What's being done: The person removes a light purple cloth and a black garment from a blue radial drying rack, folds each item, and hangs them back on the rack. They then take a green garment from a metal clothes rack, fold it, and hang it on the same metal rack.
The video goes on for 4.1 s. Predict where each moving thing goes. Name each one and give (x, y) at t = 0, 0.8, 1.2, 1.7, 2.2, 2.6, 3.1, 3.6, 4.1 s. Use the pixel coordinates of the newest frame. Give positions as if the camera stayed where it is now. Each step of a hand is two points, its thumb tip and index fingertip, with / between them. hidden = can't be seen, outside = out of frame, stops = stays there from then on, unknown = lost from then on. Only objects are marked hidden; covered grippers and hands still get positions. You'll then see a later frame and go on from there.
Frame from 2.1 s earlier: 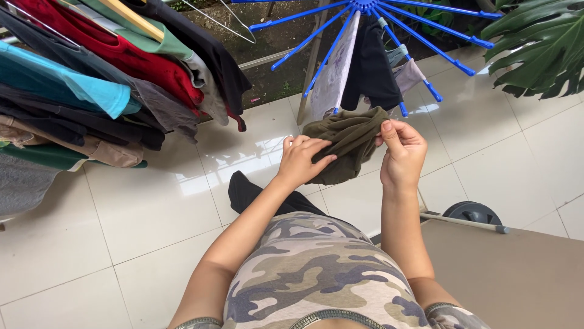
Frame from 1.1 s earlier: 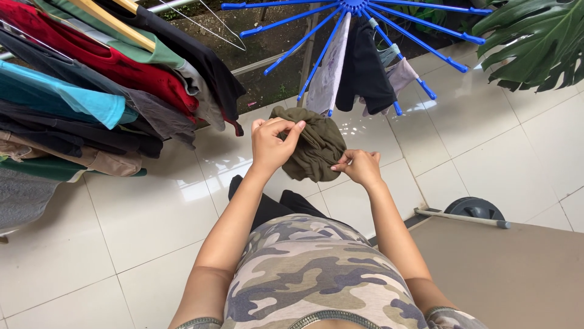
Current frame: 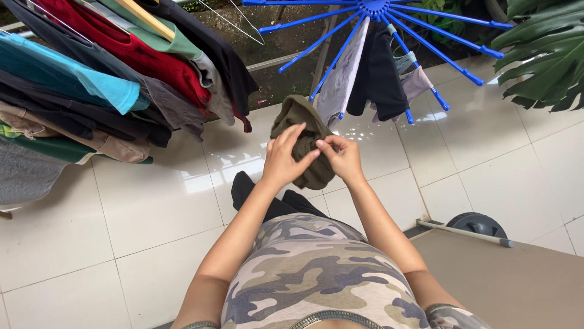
olive green garment: (305, 142) (322, 148) (343, 147) (335, 156) (316, 157) (313, 153) (312, 160) (325, 158) (321, 141)
left hand: (316, 153)/(304, 124) (278, 168)/(285, 157) (326, 152)/(328, 145) (328, 141)/(328, 140) (321, 130)/(321, 130) (319, 129)/(317, 127) (310, 141)/(311, 136) (326, 137)/(324, 139) (332, 118)/(333, 117)
right hand: (320, 142)/(319, 145) (359, 125)/(354, 127) (372, 123)/(364, 130) (398, 131)/(385, 131) (318, 169)/(323, 158) (314, 162)/(318, 150) (335, 134)/(335, 146) (341, 131)/(338, 118) (315, 158)/(317, 157)

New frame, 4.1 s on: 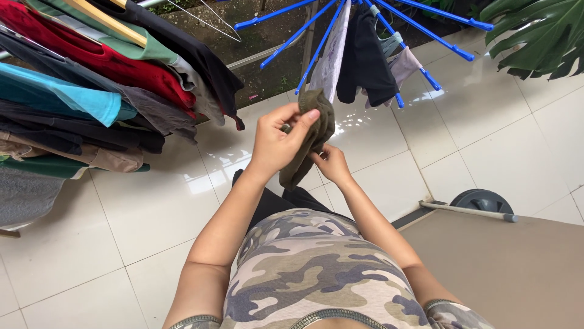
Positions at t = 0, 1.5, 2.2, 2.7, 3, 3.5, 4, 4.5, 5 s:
olive green garment: (312, 135) (308, 153) (259, 141) (305, 167) (296, 160) (283, 152) (302, 159) (310, 136) (295, 144)
left hand: (319, 112)/(320, 111) (326, 120)/(327, 120) (224, 108)/(196, 93) (292, 153)/(296, 154) (295, 141)/(286, 152) (285, 129)/(277, 142) (289, 156)/(285, 148) (272, 136)/(274, 131) (268, 118)/(271, 120)
right hand: (309, 153)/(310, 152) (321, 161)/(319, 155) (298, 154)/(299, 151) (301, 133)/(297, 134) (307, 144)/(305, 137) (296, 149)/(300, 143) (314, 123)/(318, 121) (356, 113)/(361, 113) (336, 132)/(343, 121)

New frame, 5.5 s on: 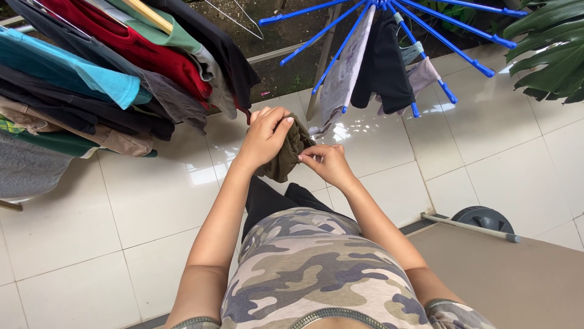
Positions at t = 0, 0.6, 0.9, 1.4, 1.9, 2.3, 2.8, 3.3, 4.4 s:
olive green garment: (289, 152) (292, 151) (297, 149) (304, 170) (299, 157) (311, 151) (313, 163) (306, 150) (318, 152)
left hand: (291, 119)/(288, 127) (289, 122)/(286, 131) (283, 127)/(277, 142) (302, 150)/(294, 164) (290, 136)/(286, 139) (302, 153)/(292, 143) (309, 136)/(314, 137) (302, 134)/(308, 136) (312, 146)/(314, 140)
right hand: (301, 158)/(300, 156) (304, 146)/(308, 145) (321, 143)/(322, 141) (314, 155)/(313, 153) (323, 141)/(321, 143) (329, 134)/(326, 137) (349, 142)/(353, 133) (314, 159)/(312, 153) (347, 128)/(345, 132)

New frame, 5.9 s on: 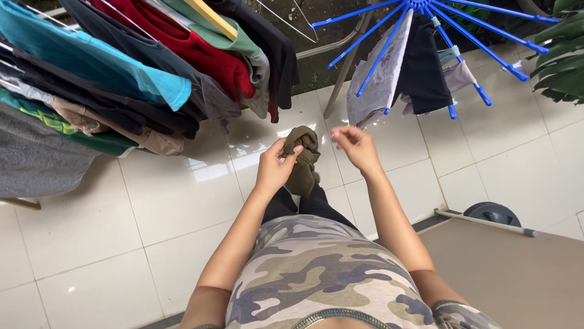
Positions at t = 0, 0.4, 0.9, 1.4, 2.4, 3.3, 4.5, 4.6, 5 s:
olive green garment: (302, 158) (285, 153) (271, 147) (295, 167) (292, 145) (311, 145) (308, 138) (309, 137) (311, 135)
left hand: (301, 149)/(298, 141) (279, 136)/(276, 127) (248, 152)/(221, 133) (290, 145)/(291, 137) (270, 132)/(274, 123) (267, 140)/(275, 129) (267, 126)/(275, 114) (266, 125)/(274, 114) (260, 122)/(268, 112)
right hand: (333, 133)/(332, 131) (304, 153)/(302, 150) (291, 137)/(289, 131) (314, 150)/(316, 145) (333, 138)/(335, 125) (364, 131)/(366, 122) (370, 133)/(365, 136) (375, 131)/(368, 131) (370, 128)/(377, 121)

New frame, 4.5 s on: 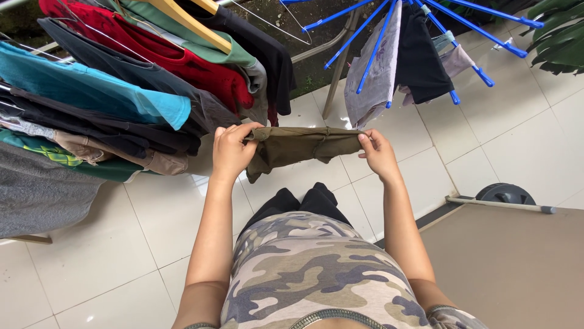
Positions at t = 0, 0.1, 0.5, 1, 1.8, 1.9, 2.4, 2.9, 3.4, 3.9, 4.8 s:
olive green garment: (299, 146) (301, 146) (303, 143) (302, 149) (291, 147) (288, 144) (302, 140) (310, 149) (288, 160) (329, 160) (312, 146)
left hand: (257, 140)/(263, 128) (256, 139)/(262, 127) (250, 136)/(256, 126) (258, 140)/(265, 130) (264, 130)/(272, 121) (261, 127)/(269, 117) (265, 137)/(271, 128) (260, 147)/(265, 136) (282, 159)/(290, 143) (319, 150)/(310, 150) (252, 165)/(255, 164)
right hand: (361, 135)/(357, 138) (366, 132)/(359, 133) (361, 130)/(367, 122) (360, 141)/(363, 143) (325, 175)/(329, 152) (325, 170)/(329, 157) (347, 143)/(347, 143) (365, 122)/(370, 118) (360, 120)/(360, 110) (319, 132)/(313, 133) (376, 87)/(375, 90)

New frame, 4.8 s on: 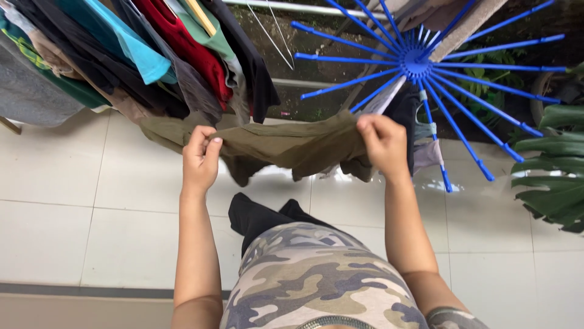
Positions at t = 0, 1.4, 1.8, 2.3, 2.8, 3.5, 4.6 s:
olive green garment: (278, 146) (236, 155) (249, 150) (276, 154) (264, 161) (272, 155) (269, 157)
left hand: (217, 137)/(220, 138) (182, 135)/(167, 149) (195, 169)/(189, 162) (264, 155)/(264, 147) (250, 163)/(255, 156) (260, 161)/(261, 155) (260, 159)/(256, 150)
right hand: (358, 120)/(357, 122) (291, 147)/(279, 139) (278, 140)/(273, 131) (265, 142)/(264, 134) (273, 147)/(274, 138) (266, 141)/(267, 135) (265, 142)/(268, 137)

